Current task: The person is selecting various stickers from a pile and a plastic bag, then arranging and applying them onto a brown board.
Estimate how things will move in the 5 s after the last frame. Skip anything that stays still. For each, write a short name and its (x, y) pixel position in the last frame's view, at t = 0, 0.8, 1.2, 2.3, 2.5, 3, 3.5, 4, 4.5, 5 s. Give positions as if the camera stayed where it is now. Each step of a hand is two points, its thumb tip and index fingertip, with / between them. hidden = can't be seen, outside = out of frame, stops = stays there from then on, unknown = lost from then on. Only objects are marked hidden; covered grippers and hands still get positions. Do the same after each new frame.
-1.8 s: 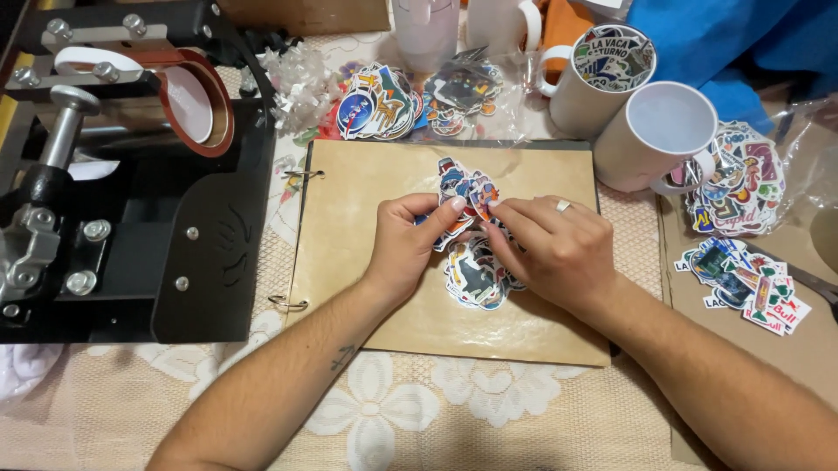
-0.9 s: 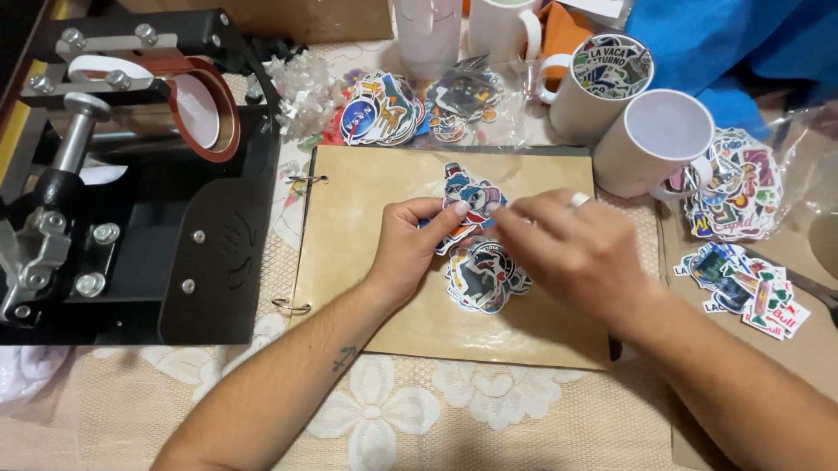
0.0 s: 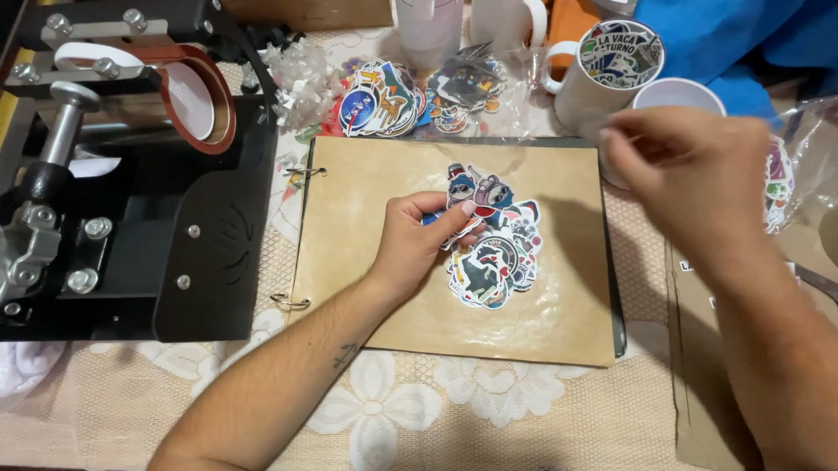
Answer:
bunch of assorted stickers: (471, 203) (477, 207) (479, 211) (475, 207) (473, 208) (473, 213) (475, 211) (474, 212) (480, 211) (484, 223)
grey cartoon sticker: (494, 194) (499, 202) (501, 210) (682, 117) hidden hidden hidden hidden hidden hidden
blue-hat character sticker: (461, 191) (468, 194) (475, 199) (463, 190) (463, 191) (474, 197) (475, 197) (472, 200) (474, 202) (493, 217)
left hand: (472, 208)/(479, 210) (476, 212)/(482, 211) (479, 216)/(489, 227) (471, 206)/(478, 223) (473, 206)/(483, 223) (478, 212)/(485, 233) (479, 215)/(488, 226) (484, 219)/(489, 218) (484, 221)/(490, 221) (495, 235)/(483, 232)
right hand: (611, 133)/(610, 125) (582, 152)/(583, 144) (504, 218)/(507, 191) (685, 116)/(691, 100) (658, 95)/(670, 96) (499, 223)/(501, 195) (500, 221)/(502, 199) (501, 222)/(503, 212) (616, 122)/(624, 133) (541, 198)/(551, 185)

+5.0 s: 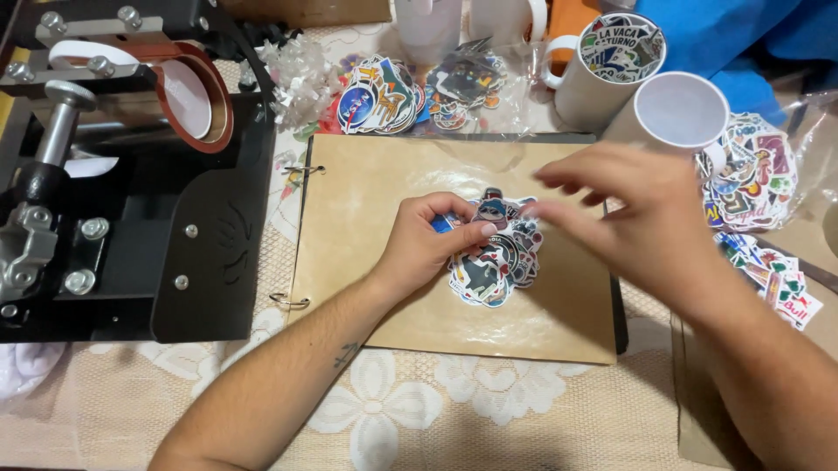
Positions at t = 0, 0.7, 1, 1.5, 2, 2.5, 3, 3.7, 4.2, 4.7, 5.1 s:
bunch of assorted stickers: (482, 217) (475, 213) (470, 213) (463, 214) (462, 215) (469, 227) (467, 199) (456, 195) (455, 191) (479, 203) (482, 202)
blue-hat character sticker: (491, 211) (484, 203) (488, 209) (536, 175) (784, 277) hidden hidden hidden hidden hidden hidden
orange and blue sticker: hidden hidden hidden hidden hidden hidden (473, 190) (474, 189) (473, 185) (488, 189) (503, 193)
left hand: (493, 229)/(481, 226) (484, 218)/(483, 217) (488, 223)/(479, 217) (478, 224)/(474, 223) (482, 222)/(474, 223) (493, 237)/(486, 233) (467, 216)/(472, 157) (459, 200)/(451, 189) (453, 198)/(443, 180) (466, 211)/(456, 191) (467, 213)/(456, 189)
right hand: (538, 191)/(548, 177) (661, 97)/(674, 83) (504, 222)/(505, 195) (555, 165)/(550, 177) (805, 263)/(809, 266) (531, 253)/(525, 212) (517, 200)/(516, 186) (764, 251)/(754, 239) (776, 256)/(766, 235) (512, 197)/(506, 186) (505, 195)/(505, 159)

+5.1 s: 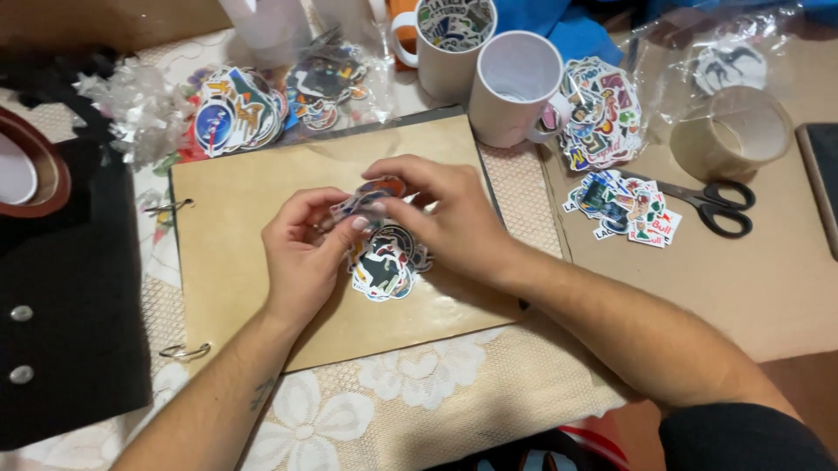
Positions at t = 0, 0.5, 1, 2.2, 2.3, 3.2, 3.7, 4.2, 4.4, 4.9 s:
stack of cartoon stickers: hidden (381, 259) (376, 248) (357, 203) (353, 202) (344, 206) (358, 211) (361, 212) (347, 217) (358, 215)
orange and blue sticker: (380, 191) (443, 140) (508, 90) stops
black and white sticker: (380, 272) (380, 272) hidden (364, 190) (360, 189) (358, 185) hidden hidden hidden hidden
yellow cartoon sticker: hidden hidden hidden hidden hidden hidden (357, 187) (361, 188) (354, 188) (366, 201)
left hand: (358, 217)/(341, 195) (344, 204)/(344, 195) (342, 200)/(341, 182) (359, 209)/(347, 168) (358, 210)/(345, 170) (355, 208)/(346, 173) (359, 213)/(354, 183) (359, 213)/(358, 183) (360, 219)/(355, 181) (377, 233)/(364, 187)
right hand: (381, 193)/(367, 158) (513, 64)/(505, 45) (389, 283)/(372, 223) (376, 198)/(373, 166) (375, 197)/(370, 150) (389, 201)/(372, 191) (476, 85)/(459, 79) (408, 155)/(403, 145) (375, 238)/(357, 209) (392, 202)/(375, 197)

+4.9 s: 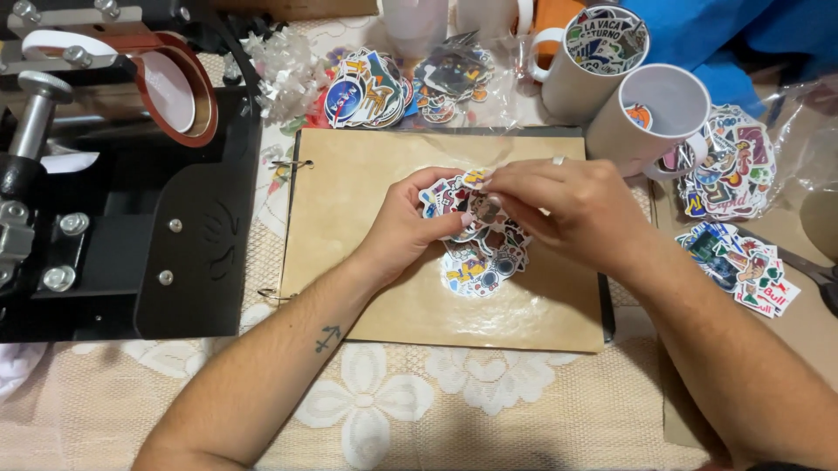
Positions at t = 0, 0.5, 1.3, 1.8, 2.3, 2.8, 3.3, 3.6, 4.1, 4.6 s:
right hand: (503, 196)/(489, 188) (662, 101)/(684, 98) (494, 220)/(475, 185) (493, 205)/(480, 175) (485, 212)/(487, 184) (542, 150)/(542, 154) (523, 171)/(527, 162) (487, 222)/(483, 197) (506, 211)/(489, 197) (678, 103)/(682, 97)

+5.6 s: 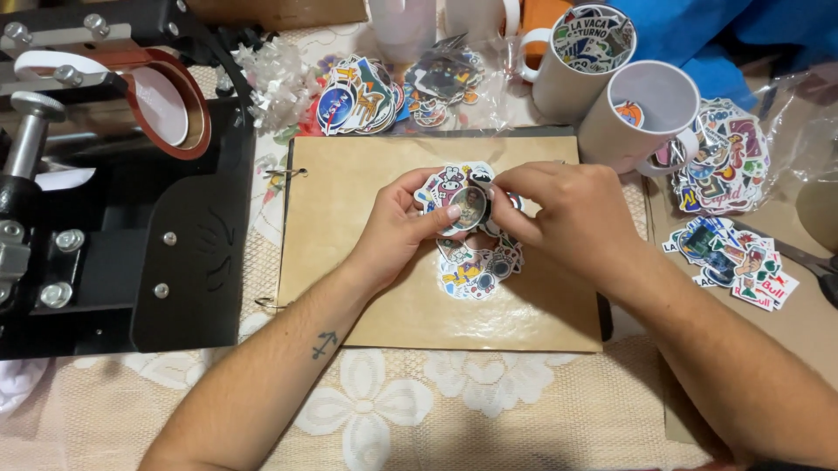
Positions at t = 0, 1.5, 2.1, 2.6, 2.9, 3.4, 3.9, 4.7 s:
round white-backed sticker: (467, 207) (469, 191) (527, 150) (470, 199) (464, 193) (457, 179) (455, 184) (471, 198)
left hand: (458, 210)/(456, 174) (452, 196)/(454, 168) (449, 199)/(451, 169) (453, 198)/(467, 189) (465, 205)/(469, 191) (455, 192)/(463, 190) (452, 196)/(458, 192) (469, 205)/(472, 198)
right hand: (494, 188)/(496, 194) (472, 210)/(473, 203) (547, 147)/(537, 144) (489, 197)/(474, 181) (485, 213)/(470, 179) (487, 348)/(497, 301) (715, 293)/(712, 285) (489, 204)/(480, 179)

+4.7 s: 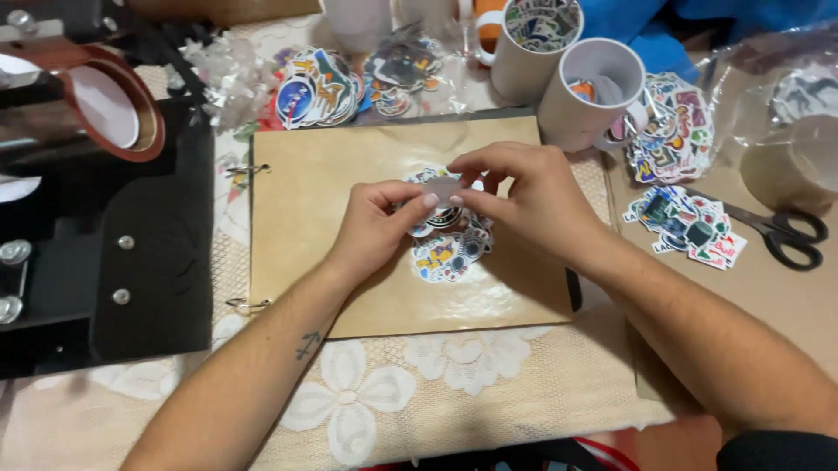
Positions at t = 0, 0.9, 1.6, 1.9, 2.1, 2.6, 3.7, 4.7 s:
pink cartoon sticker: hidden (427, 192) (433, 194) (436, 201) (436, 203) hidden (697, 225) (697, 225)
left hand: (441, 198)/(444, 191) (438, 207)/(433, 184) (439, 217)/(438, 183) (444, 224)/(444, 190) (444, 228)/(445, 191) (439, 224)/(440, 186) (427, 213)/(430, 197) (438, 230)/(439, 196)
right hand: (460, 195)/(449, 171) (590, 115)/(605, 80) (444, 212)/(433, 179) (443, 210)/(441, 181) (445, 206)/(444, 188) (470, 185)/(467, 182) (775, 220)/(758, 202) (458, 180)/(453, 146)

